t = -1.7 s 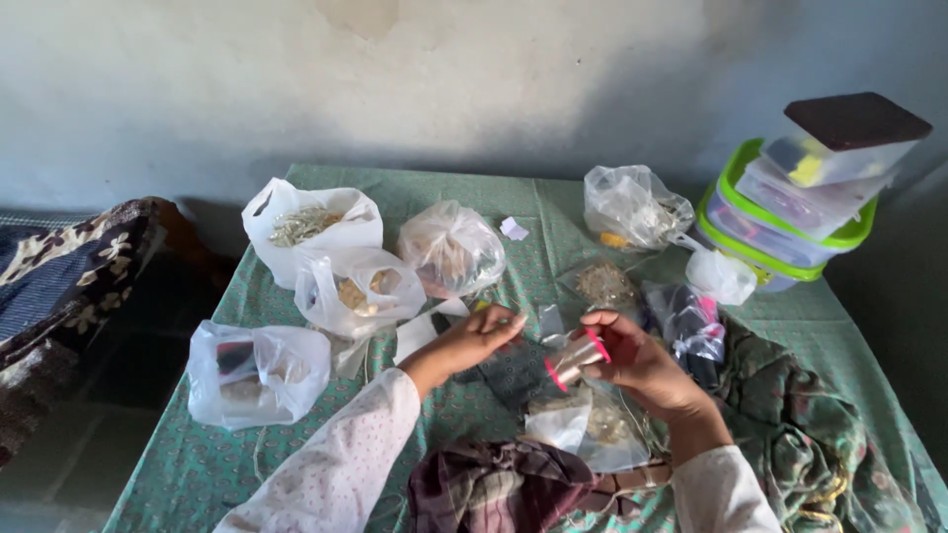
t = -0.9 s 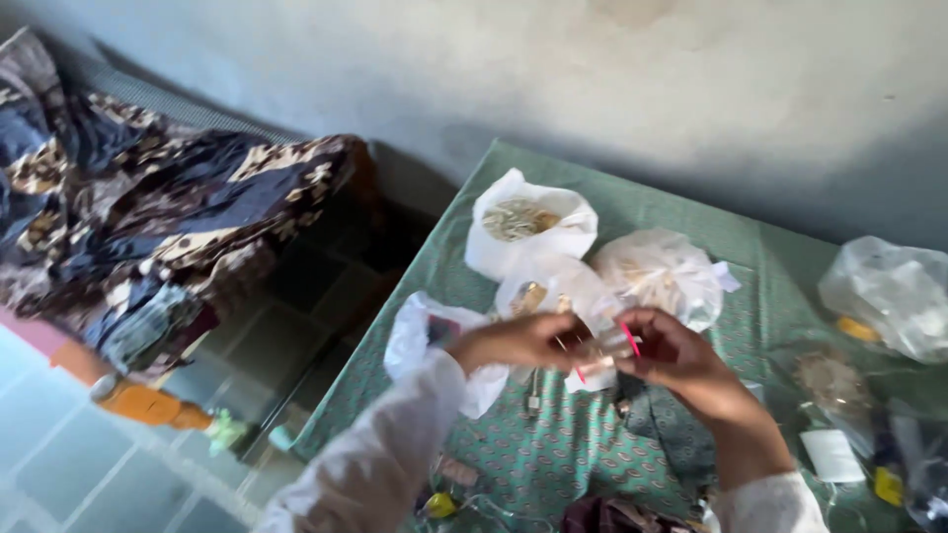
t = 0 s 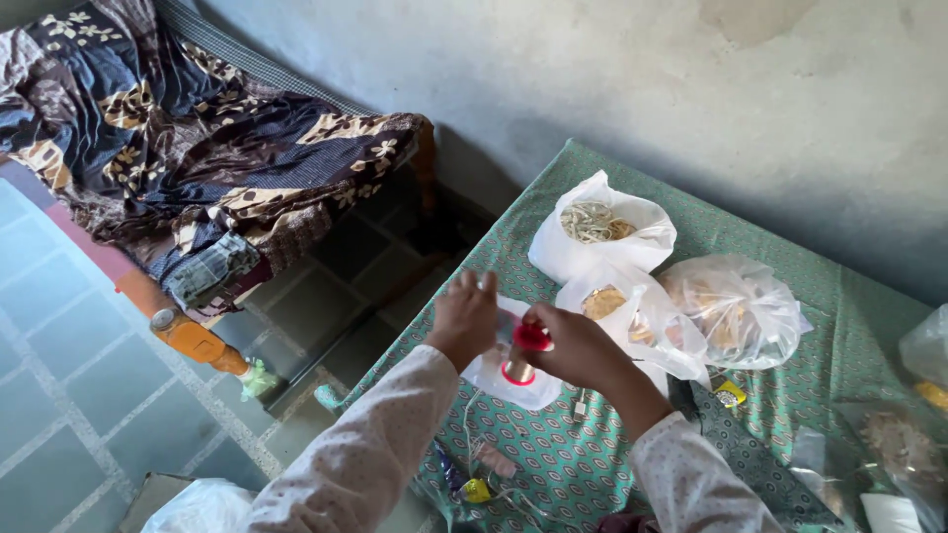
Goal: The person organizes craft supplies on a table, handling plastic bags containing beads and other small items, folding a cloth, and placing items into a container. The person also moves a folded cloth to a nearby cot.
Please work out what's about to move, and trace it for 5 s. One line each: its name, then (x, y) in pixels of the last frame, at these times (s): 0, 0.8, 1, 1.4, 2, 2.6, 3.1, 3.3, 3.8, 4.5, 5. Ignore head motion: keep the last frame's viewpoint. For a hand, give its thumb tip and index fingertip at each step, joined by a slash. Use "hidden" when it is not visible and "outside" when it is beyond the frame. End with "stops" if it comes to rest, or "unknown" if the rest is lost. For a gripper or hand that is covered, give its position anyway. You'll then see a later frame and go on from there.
red spool of metallic thread: (523, 355) (509, 378) (505, 385) (499, 395) stops
dark green patterned cloth: (755, 463) (755, 463) (755, 463) (755, 463) (755, 463) (749, 490) (707, 509) (687, 505) (749, 532) outside outside
white thread spool: (893, 515) (893, 515) (893, 515) (893, 515) (893, 515) (893, 515) (893, 515) (897, 524) (885, 512) outside outside
left hand: (494, 336)/(491, 276) (484, 310)/(477, 294) (483, 297)/(475, 287) (504, 282)/(488, 266) (736, 365)/(767, 331) (707, 444)/(741, 420) (668, 520)/(658, 492) (621, 458)/(620, 443) (651, 506)/(671, 476) (663, 441)/(663, 423) (879, 530)/(858, 454)
right hand: (518, 354)/(529, 325) (490, 369)/(490, 364) (496, 356)/(493, 356) (549, 350)/(547, 340) (850, 449)/(862, 424) outside (922, 519)/(930, 507) (900, 510)/(914, 500) (861, 526)/(910, 504) outside outside

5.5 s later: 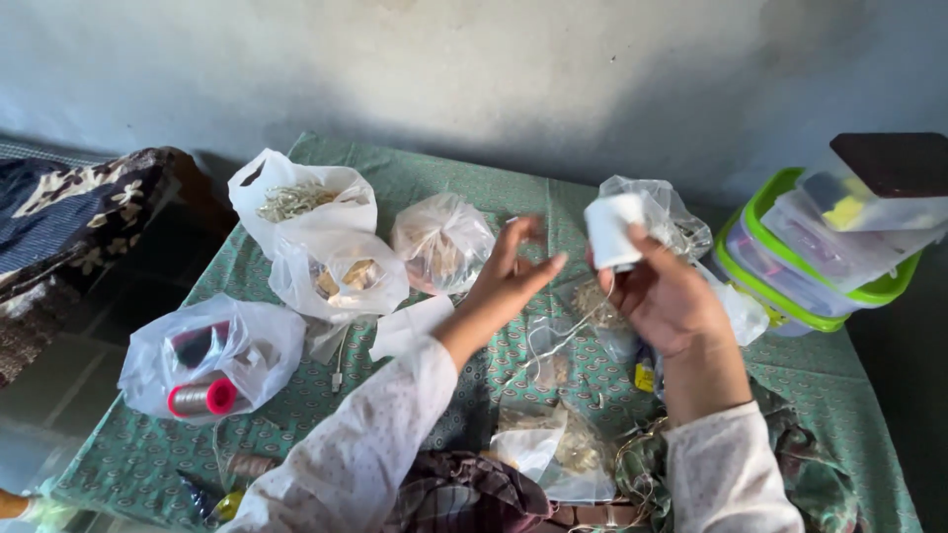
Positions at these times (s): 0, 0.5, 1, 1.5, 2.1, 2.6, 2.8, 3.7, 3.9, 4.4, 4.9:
white thread spool: (615, 231) (554, 252) (545, 324) (569, 332) (545, 317) (537, 295) (532, 296) hidden hidden hidden hidden
small clear plastic container: (877, 200) (877, 200) (877, 200) (877, 200) (877, 200) (877, 200) (877, 200) (877, 200) (877, 200) (898, 202) (669, 310)
dark brown container lid: (895, 163) (895, 163) (895, 163) (895, 163) (895, 163) (895, 163) (895, 163) (895, 163) (895, 163) (914, 160) (676, 270)
left hand: (563, 263)/(545, 224) (565, 281)/(544, 232) (535, 353)/(539, 300) (557, 363)/(559, 309) (535, 337)/(521, 295) (534, 311)/(507, 278) (532, 313)/(509, 278) (679, 321)/(669, 274) (828, 246)/(823, 186) (882, 210)/(850, 126) (630, 313)/(625, 226)
right hand: (648, 225)/(615, 221) (593, 286)/(570, 302) (589, 288)/(578, 295) (574, 298)/(567, 308) (552, 350)/(546, 336) (545, 328)/(529, 341) (549, 332)/(530, 338) (849, 238)/(843, 231) (936, 213)/(943, 202) outside (779, 276)/(776, 270)

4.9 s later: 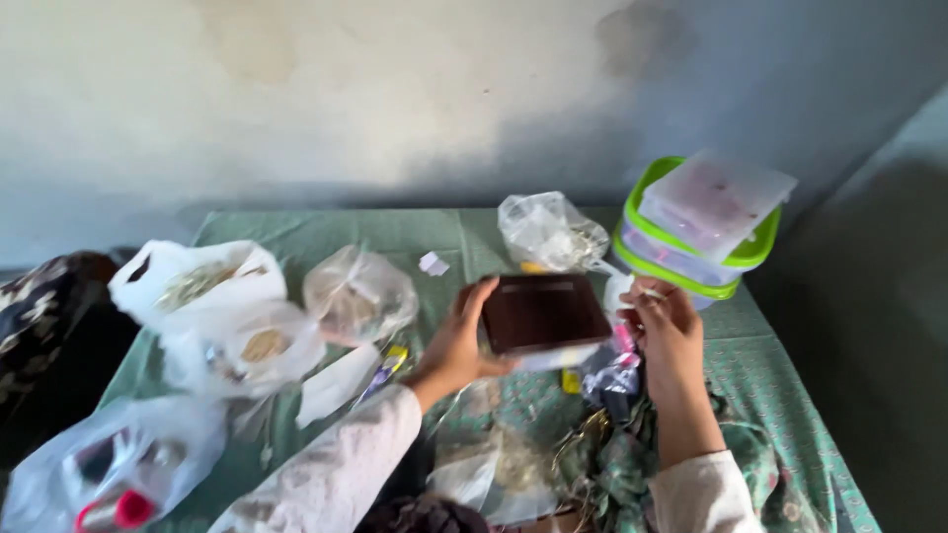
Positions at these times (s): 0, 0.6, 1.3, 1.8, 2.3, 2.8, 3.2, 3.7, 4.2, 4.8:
small clear plastic container: (548, 352) (459, 501) outside stops
dark brown container lid: (544, 312) (454, 448) (378, 493) stops
maroon checked cloth: (427, 518) (427, 518) (433, 482) (556, 469) (538, 434) (536, 441) (525, 459) (518, 485) (523, 482) (538, 515)
left hand: (517, 362)/(490, 278) (413, 517)/(374, 454) (395, 470)/(395, 452) (402, 447)/(397, 403) (440, 495)/(410, 389) (441, 500)/(404, 395) (434, 504)/(400, 396) (439, 503)/(404, 398) (444, 507)/(412, 403) (443, 511)/(407, 404)
right hand: (641, 294)/(639, 287) (466, 470)/(467, 456) (418, 471)/(381, 458) (579, 432)/(564, 418) (464, 411)/(477, 392) (501, 449)/(498, 425) (438, 441)/(435, 424) (434, 467)/(436, 448) (493, 472)/(504, 470) (556, 456)/(570, 444)

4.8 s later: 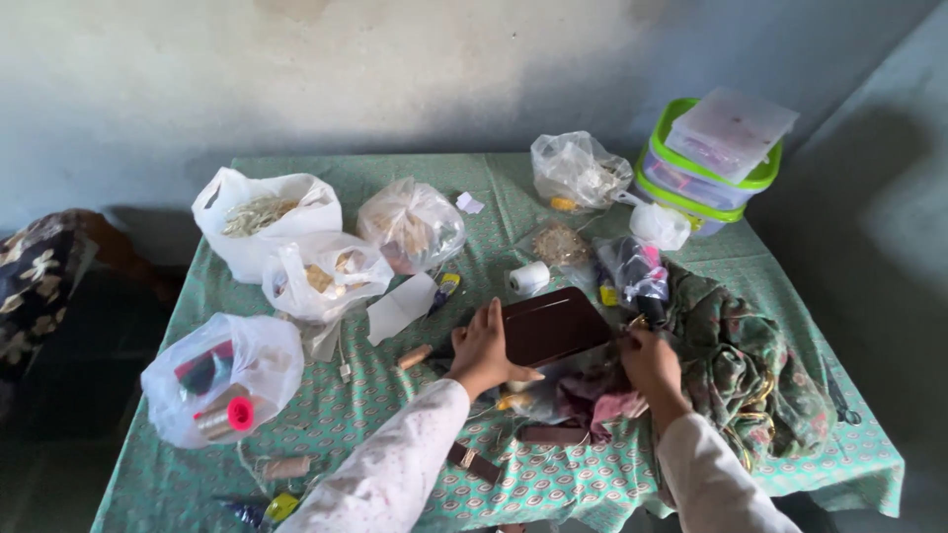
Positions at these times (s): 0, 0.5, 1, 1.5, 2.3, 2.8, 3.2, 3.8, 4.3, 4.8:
dark brown container lid: (551, 327) (565, 321) (563, 265) (444, 325) (487, 282) stops
clear pouch of pale beads: hidden hidden (550, 316) (550, 316) (545, 287) (528, 259) (537, 233) (552, 207) (566, 190) (560, 182)
left hand: (538, 380)/(492, 297) (539, 376)/(506, 286) (543, 308)/(510, 276) (418, 332)/(428, 343) (531, 290)/(523, 281) (515, 250)/(514, 254) (504, 217)/(506, 218) (517, 167)/(522, 166) (541, 143)/(547, 145) (549, 153)/(551, 158)
right hand: (621, 338)/(630, 329) (601, 355)/(617, 339) (606, 345)/(632, 318) (613, 290)/(624, 279) (579, 305)/(585, 292) (574, 276)/(571, 262) (571, 266)/(568, 265) (580, 275)/(584, 278) (580, 261)/(570, 260) (603, 217)/(606, 183)

